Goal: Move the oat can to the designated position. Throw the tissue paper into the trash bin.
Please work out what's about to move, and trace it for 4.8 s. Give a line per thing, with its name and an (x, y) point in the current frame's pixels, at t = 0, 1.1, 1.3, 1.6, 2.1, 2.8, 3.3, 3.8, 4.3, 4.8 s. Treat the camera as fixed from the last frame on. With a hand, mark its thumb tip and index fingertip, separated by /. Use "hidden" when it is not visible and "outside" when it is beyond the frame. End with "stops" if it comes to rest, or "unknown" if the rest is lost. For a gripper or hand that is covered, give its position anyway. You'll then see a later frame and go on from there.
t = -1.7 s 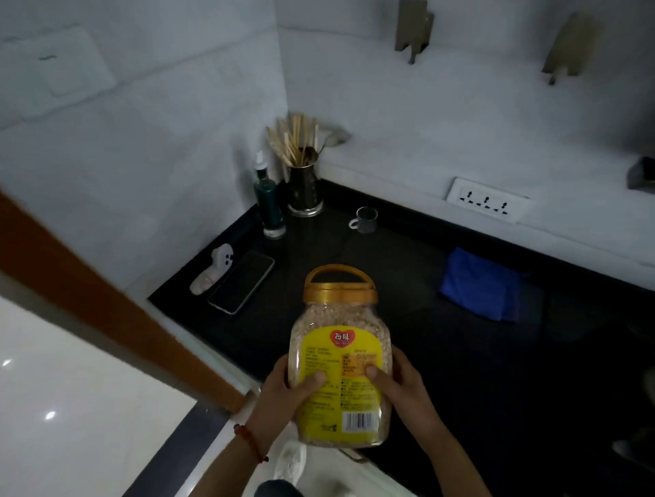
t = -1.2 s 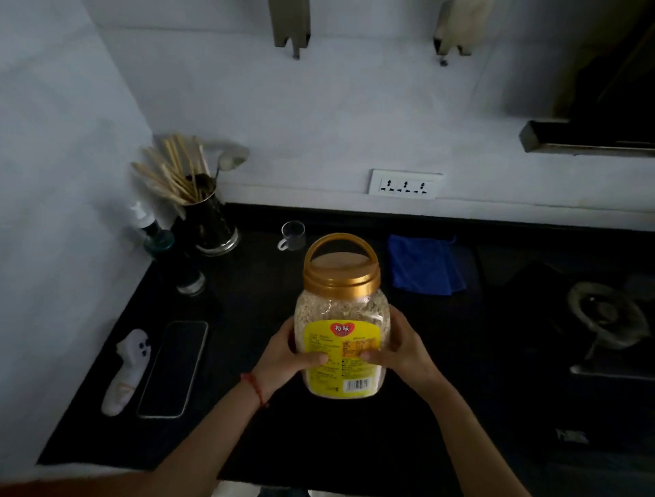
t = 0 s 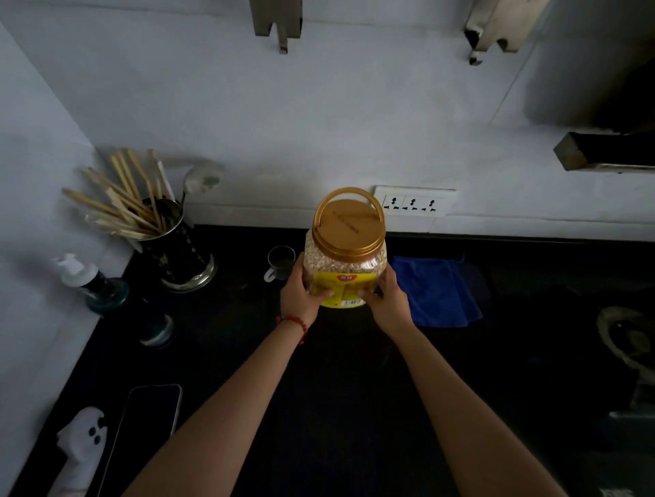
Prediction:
oat jar with yellow label and gold lid: (346, 256) (318, 247) (318, 247) hidden hidden hidden hidden hidden hidden hidden
left hand: (335, 292)/(307, 254) outside/(507, 475) outside outside outside outside outside outside outside outside
right hand: (360, 290)/(379, 258) outside outside outside outside outside outside outside outside outside

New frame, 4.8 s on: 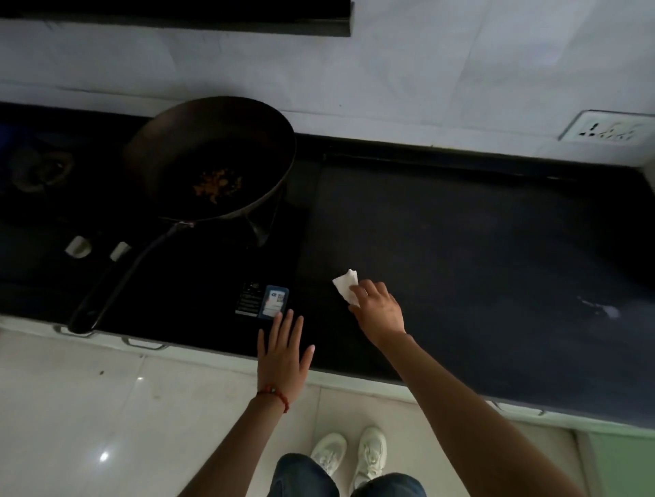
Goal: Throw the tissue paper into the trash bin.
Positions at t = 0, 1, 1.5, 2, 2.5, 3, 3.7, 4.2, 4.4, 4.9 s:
crumpled white tissue: (348, 287) outside outside outside hidden hidden hidden outside outside outside
left hand: (306, 333)/(296, 327) outside/(503, 483) outside outside unknown
right hand: (352, 303)/(353, 283) outside outside unknown

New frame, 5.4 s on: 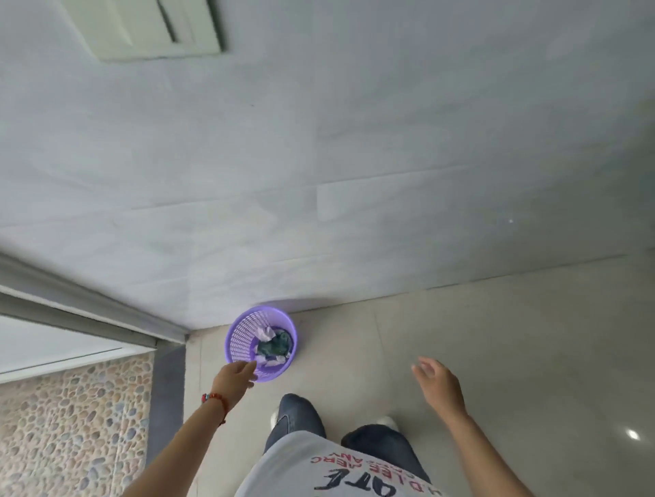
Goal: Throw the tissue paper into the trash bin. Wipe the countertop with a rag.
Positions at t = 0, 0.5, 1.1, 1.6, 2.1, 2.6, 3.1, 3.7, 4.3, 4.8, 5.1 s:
left hand: (255, 365)/(259, 374) (445, 342)/(438, 349) outside/(643, 349) outside outside outside outside outside outside unknown
right hand: (414, 366)/(418, 361) (604, 487)/(598, 483) outside outside outside outside outside outside outside unknown

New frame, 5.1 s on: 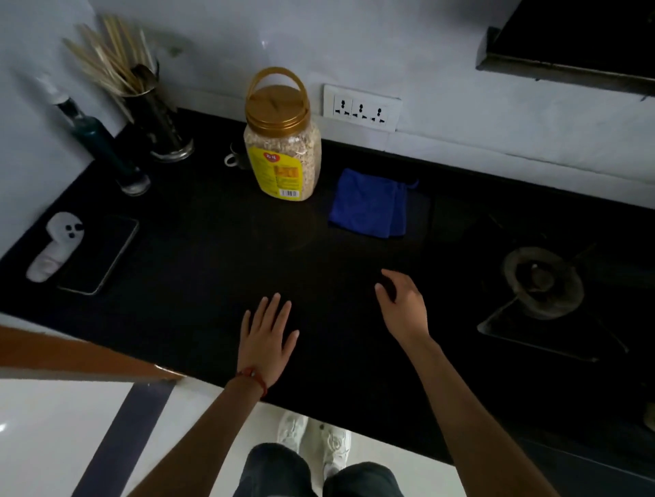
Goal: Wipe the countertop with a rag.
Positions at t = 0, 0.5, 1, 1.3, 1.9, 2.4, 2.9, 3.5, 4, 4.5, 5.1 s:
blue rag: (369, 204) (369, 200) (373, 226) (375, 283) outside outside outside outside outside outside outside
left hand: (296, 327)/(286, 306) (294, 322)/(287, 305) (293, 321)/(287, 308) (294, 325)/(290, 316) outside/(420, 489) outside outside outside outside outside outside
right hand: (379, 282)/(386, 265) (354, 222)/(363, 204) (365, 252)/(370, 245) (376, 306)/(385, 294) outside outside outside outside outside outside outside

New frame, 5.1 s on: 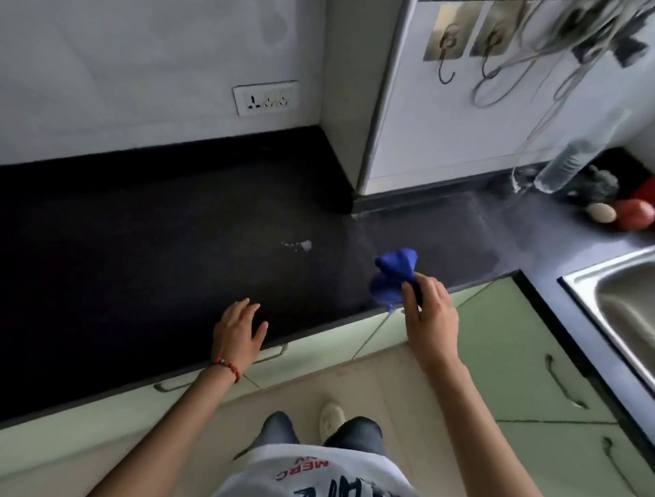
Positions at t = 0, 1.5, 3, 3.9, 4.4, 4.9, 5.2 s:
blue rag: (395, 278) (305, 227) (316, 239) (283, 286) (98, 456) outside outside
left hand: (264, 322)/(255, 305) (242, 297)/(233, 284) (245, 304)/(235, 285) (221, 338)/(211, 321) outside outside outside
right hand: (405, 281)/(406, 280) (282, 231)/(287, 213) (292, 245)/(298, 226) (275, 289)/(278, 273) (93, 452)/(93, 432) outside outside

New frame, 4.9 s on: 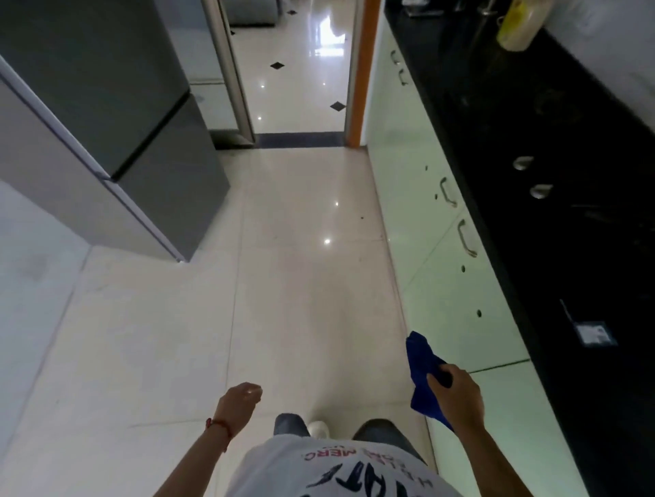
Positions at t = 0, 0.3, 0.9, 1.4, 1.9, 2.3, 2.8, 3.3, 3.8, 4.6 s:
blue rag: (427, 377) (408, 323) (364, 176) (351, 124) (374, 102) (388, 107) (407, 73) (478, 39) (484, 68) (516, 69)
left hand: (256, 400)/(264, 399) (280, 287)/(281, 290) (256, 206)/(259, 210) (268, 111)/(270, 115) (323, 78)/(322, 86) (367, 72)/(365, 79) (412, 35)/(413, 53) (441, 52)/(449, 56) stops
right hand: (428, 374)/(436, 368) (408, 316)/(415, 315) (364, 169)/(367, 170) (351, 119)/(355, 121) (376, 98)/(382, 102) (391, 103)/(397, 110) (409, 71)/(415, 76) (477, 38)/(488, 41) (480, 57)/(490, 68) (511, 60)/(527, 63)

